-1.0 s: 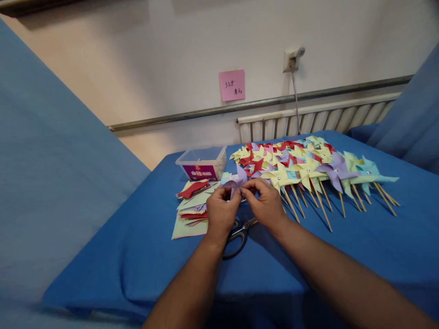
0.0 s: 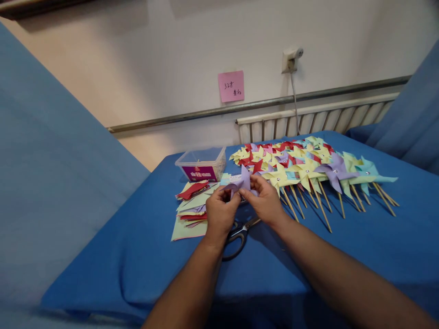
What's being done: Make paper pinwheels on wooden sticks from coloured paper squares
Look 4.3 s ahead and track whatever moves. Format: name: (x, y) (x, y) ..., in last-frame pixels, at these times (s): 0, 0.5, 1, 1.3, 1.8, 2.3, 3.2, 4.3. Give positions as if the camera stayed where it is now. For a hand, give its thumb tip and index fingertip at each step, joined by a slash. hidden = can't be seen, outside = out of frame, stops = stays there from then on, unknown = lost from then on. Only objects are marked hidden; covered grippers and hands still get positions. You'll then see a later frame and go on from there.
right hand: (241, 191)/(243, 179) (240, 190)/(241, 186) (241, 191)/(241, 187) (242, 191)/(241, 189) (242, 191)/(242, 189) (242, 190)/(243, 186) (241, 190)/(243, 188) (247, 187)/(246, 190)

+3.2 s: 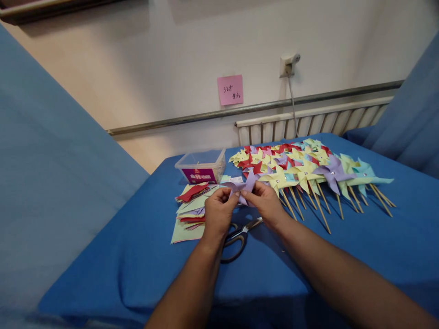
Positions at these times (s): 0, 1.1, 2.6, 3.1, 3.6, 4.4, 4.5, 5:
purple paper pinwheel head: (242, 188) (244, 182) (187, 184) (185, 187) (186, 186) (229, 181) (230, 176) (232, 182)
wooden stick: hidden hidden hidden hidden hidden (250, 198) (255, 200) (249, 207)
left hand: (241, 193)/(238, 194) (243, 195)/(241, 186) (190, 186)/(186, 186) (184, 188)/(181, 186) (187, 188)/(183, 186) (229, 181)/(225, 183) (230, 178)/(226, 180) (232, 185)/(228, 186)
right hand: (241, 192)/(243, 190) (247, 189)/(246, 192) (208, 155)/(206, 154) unknown

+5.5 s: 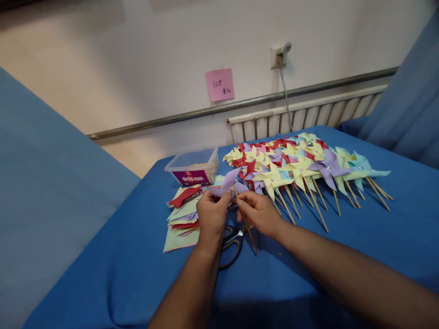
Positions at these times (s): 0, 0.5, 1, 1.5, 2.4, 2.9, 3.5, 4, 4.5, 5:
wooden stick: (245, 221) (244, 221) (242, 222) (242, 224) (250, 226) (254, 223) stops
right hand: (235, 201)/(234, 206) (235, 201)/(237, 208) (239, 199)/(235, 209) (236, 200)/(237, 211) (236, 201)/(236, 204) (240, 200)/(237, 189) stops

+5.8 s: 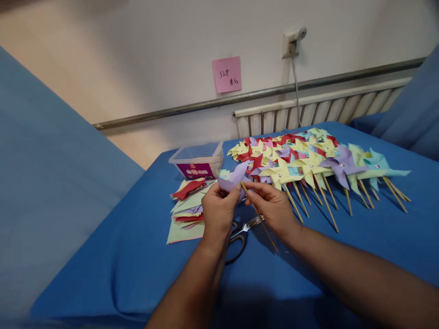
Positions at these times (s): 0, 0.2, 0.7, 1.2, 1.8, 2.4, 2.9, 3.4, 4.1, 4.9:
purple paper pinwheel head: (236, 179) (236, 179) (236, 180) (237, 180) (238, 179) (239, 180) (238, 179) (236, 179) (249, 187) (250, 188)
wooden stick: (259, 217) (260, 217) (259, 217) (259, 217) (259, 214) (257, 215) (253, 215) (256, 211) (263, 227) (253, 228)
left hand: (241, 186)/(236, 186) (241, 186)/(236, 186) (241, 186)/(236, 185) (242, 186)/(237, 187) (244, 186)/(235, 182) (247, 187)/(238, 182) (246, 186)/(237, 182) (245, 185)/(236, 182) (259, 196)/(252, 185) (256, 192)/(250, 185)
right hand: (246, 193)/(243, 184) (246, 194)/(243, 184) (244, 195)/(243, 185) (244, 195)/(246, 190) (244, 194)/(249, 194) (244, 195)/(250, 197) (244, 197)/(248, 199) (255, 186)/(256, 184) (250, 188)/(253, 188) (251, 188)/(252, 188)

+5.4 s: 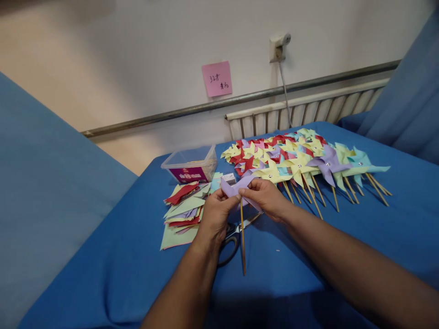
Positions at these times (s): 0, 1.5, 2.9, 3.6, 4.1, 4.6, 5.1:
purple paper pinwheel head: (239, 190) (239, 189) (227, 183) (226, 183) stops
wooden stick: (242, 231) (242, 231) (241, 219) (250, 210) (245, 215) (242, 216) (241, 216)
left hand: (246, 196)/(239, 188) (242, 193)/(238, 187) (232, 188)/(226, 182) (228, 187)/(222, 183) stops
right hand: (238, 191)/(241, 192) (239, 194)/(238, 191) (244, 181)/(239, 194) (235, 197)/(240, 203) (232, 201)/(237, 206) stops

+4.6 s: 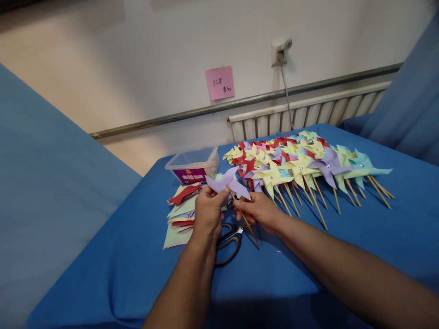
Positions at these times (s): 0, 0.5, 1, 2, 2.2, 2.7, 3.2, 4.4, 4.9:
purple paper pinwheel head: (227, 185) (226, 185) (224, 184) (223, 183) (224, 182) (226, 180) (232, 181) (229, 185) (237, 192)
wooden stick: (244, 217) (242, 217) (241, 213) (242, 209) (243, 207) (244, 206) (246, 212) (239, 224) (239, 238)
left hand: (232, 188)/(225, 182) (231, 188)/(224, 183) (228, 186)/(222, 182) (221, 184)/(219, 183) (215, 181)/(220, 183) (208, 179)/(214, 184) (217, 181)/(216, 178) (230, 188)/(228, 187) (237, 192)/(236, 190)
right hand: (232, 202)/(239, 208) (232, 203)/(238, 208) (232, 204)/(239, 208) (231, 204)/(238, 208) (232, 202)/(238, 207) (234, 198)/(239, 204) (235, 197)/(239, 205) (229, 209)/(230, 211) (241, 191)/(244, 199)

